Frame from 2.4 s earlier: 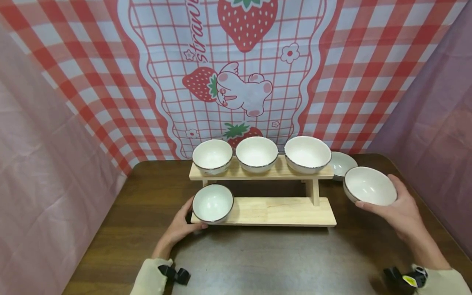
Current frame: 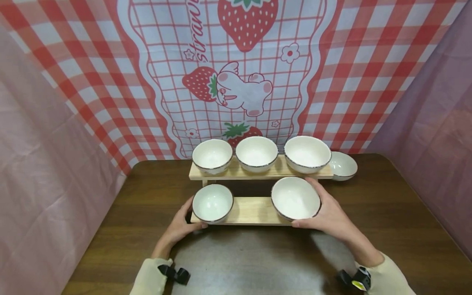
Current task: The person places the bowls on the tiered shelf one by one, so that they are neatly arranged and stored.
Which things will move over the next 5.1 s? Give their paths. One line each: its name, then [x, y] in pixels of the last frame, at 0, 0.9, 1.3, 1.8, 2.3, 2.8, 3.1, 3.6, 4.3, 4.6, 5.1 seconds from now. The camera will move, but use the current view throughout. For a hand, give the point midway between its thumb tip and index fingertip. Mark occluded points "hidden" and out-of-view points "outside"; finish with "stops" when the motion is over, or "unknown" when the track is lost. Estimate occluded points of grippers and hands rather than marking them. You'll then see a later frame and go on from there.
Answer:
white bowl with dark rim: [296, 200] [271, 201] [261, 202] stops
right hand: [302, 197] [278, 199] [269, 200] [266, 200] [265, 200] [272, 198] [286, 195] [304, 192] [332, 185] [343, 180] [352, 174]

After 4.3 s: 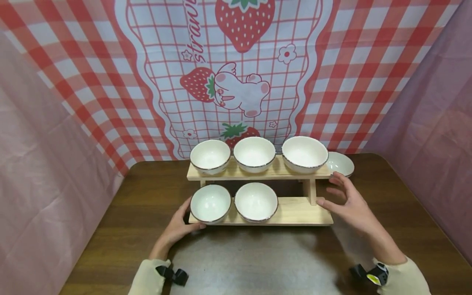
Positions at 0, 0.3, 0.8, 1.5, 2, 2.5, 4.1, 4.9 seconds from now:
pale green bowl with dark rim: [337, 166] [337, 166] [337, 166] [337, 166] [337, 166] [337, 165] [343, 168] [350, 174]
right hand: [329, 185] [340, 180] [349, 174] [347, 169] [345, 168] [343, 165] [348, 168] [355, 172]

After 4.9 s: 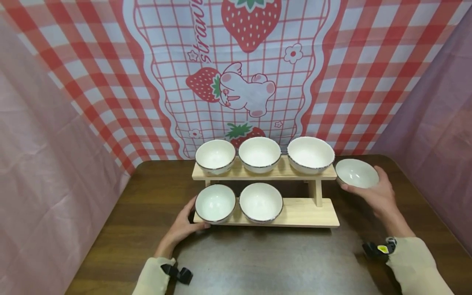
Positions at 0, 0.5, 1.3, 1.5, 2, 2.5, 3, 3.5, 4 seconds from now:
pale green bowl with dark rim: [357, 175] [361, 179] [363, 188] [362, 190] [358, 194] [348, 198] [335, 201] [324, 204] hidden
right hand: [362, 174] [366, 178] [369, 186] [369, 188] [365, 193] [355, 197] [342, 200] [331, 203] unknown

